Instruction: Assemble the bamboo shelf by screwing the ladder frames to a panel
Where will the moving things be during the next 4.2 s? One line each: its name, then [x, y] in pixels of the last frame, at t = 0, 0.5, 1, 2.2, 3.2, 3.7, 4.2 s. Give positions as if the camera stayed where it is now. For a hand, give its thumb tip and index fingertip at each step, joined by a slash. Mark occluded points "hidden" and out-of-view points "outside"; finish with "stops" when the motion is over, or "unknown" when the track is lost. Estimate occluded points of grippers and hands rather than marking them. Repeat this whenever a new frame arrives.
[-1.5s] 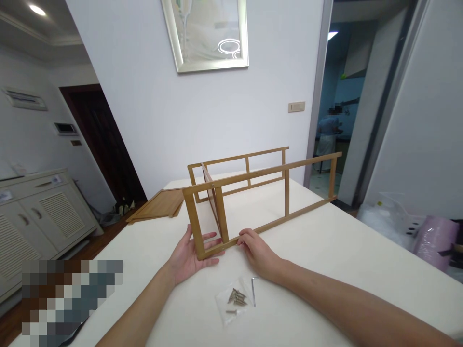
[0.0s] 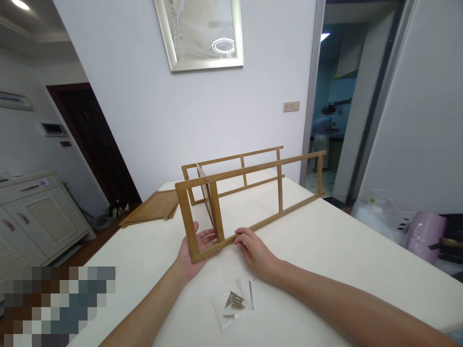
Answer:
bamboo ladder frame: [262, 199] [261, 197] [260, 196] [261, 189] [253, 192] stops
left hand: [200, 222]/[214, 229] [199, 222]/[210, 229] [211, 239]/[213, 228] [201, 226]/[209, 226] [184, 225]/[192, 233] [183, 226]/[187, 237] [187, 229]/[187, 239]
right hand: [241, 242]/[234, 245] [241, 242]/[234, 245] [240, 240]/[233, 243] [238, 234]/[231, 236] [224, 244]/[216, 246] [222, 245]/[213, 247] [224, 248]/[214, 250]

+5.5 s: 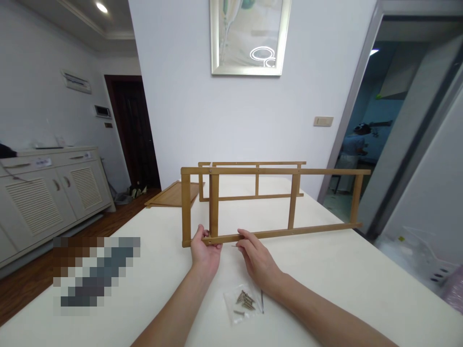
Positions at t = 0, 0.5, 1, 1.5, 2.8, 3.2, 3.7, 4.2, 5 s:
bamboo ladder frame: [274, 202] [277, 208] [282, 209] [282, 210] [285, 214] [290, 217] [290, 216] stops
small metal screw: [234, 246] [237, 246] hidden hidden [238, 252] [238, 253] [235, 256] stops
left hand: [203, 223]/[204, 234] [206, 226]/[206, 236] [212, 226]/[212, 235] [210, 232]/[206, 235] [207, 256]/[209, 251] [213, 257]/[215, 252] [216, 256]/[217, 252] [220, 259]/[220, 254] [227, 237]/[225, 237]
right hand: [244, 247]/[236, 247] [246, 247]/[239, 248] [248, 247]/[241, 249] [250, 246]/[244, 249] [244, 249]/[239, 251] [242, 251]/[237, 254] [238, 256]/[236, 258] [237, 258]/[236, 259] [242, 258]/[239, 261]

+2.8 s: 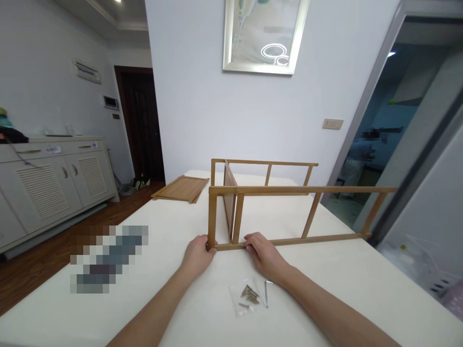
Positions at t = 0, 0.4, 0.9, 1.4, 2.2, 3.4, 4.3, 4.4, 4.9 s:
bamboo ladder frame: [294, 215] [299, 218] [299, 217] [302, 218] stops
left hand: [213, 250]/[216, 245] [220, 251]/[221, 247] [223, 250]/[224, 247] [227, 254]/[226, 249] [235, 233]/[232, 233] [232, 257]/[236, 243] [231, 256]/[238, 234] stops
right hand: [251, 246]/[246, 247] [249, 247]/[245, 250] [245, 252]/[243, 254] [243, 254]/[242, 255] [248, 254]/[246, 256] [246, 250]/[249, 252] [243, 256]/[247, 251] stops

